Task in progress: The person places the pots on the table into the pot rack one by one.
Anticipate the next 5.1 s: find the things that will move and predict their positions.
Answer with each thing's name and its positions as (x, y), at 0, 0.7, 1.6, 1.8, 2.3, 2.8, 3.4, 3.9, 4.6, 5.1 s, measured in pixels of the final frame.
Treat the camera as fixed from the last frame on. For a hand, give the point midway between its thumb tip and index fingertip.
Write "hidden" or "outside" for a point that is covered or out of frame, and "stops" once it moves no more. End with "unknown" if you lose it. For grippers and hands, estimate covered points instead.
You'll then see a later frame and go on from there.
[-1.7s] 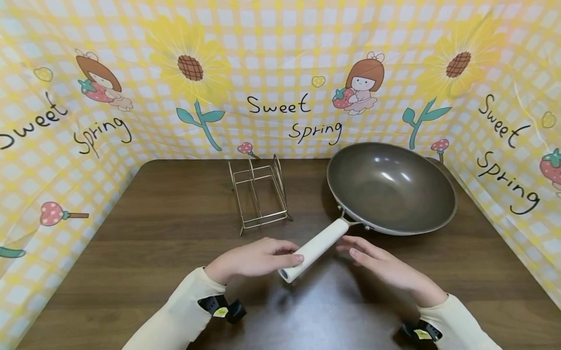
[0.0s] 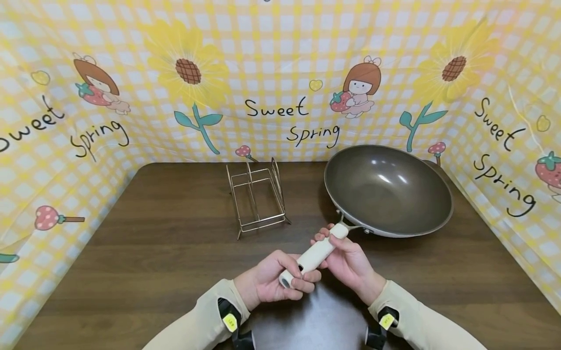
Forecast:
white wok with dark interior and long handle: (385, 193) (385, 181) (409, 167) (406, 160) (383, 142) (372, 131) (351, 110) (328, 96) (306, 90) (271, 89)
left hand: (303, 269) (299, 282) (289, 292) (289, 295) (289, 303) (306, 292) (298, 295) (289, 290) (279, 293) (278, 302)
right hand: (319, 231) (317, 235) (323, 239) (320, 238) (311, 235) (309, 232) (298, 229) (284, 223) (271, 220) (258, 227)

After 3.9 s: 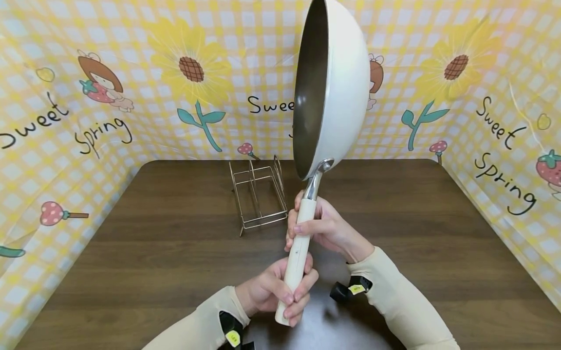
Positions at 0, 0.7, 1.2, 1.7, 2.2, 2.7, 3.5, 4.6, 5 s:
white wok with dark interior and long handle: (330, 94) (309, 88) (275, 87) (259, 94) (249, 106) (241, 120) (242, 137) (244, 142) (245, 143)
left hand: (291, 285) (282, 288) (280, 296) (275, 298) (274, 301) (272, 299) (272, 299) (275, 298) (278, 297)
right hand: (287, 220) (274, 217) (261, 223) (257, 227) (255, 233) (254, 234) (255, 239) (258, 244) (259, 245)

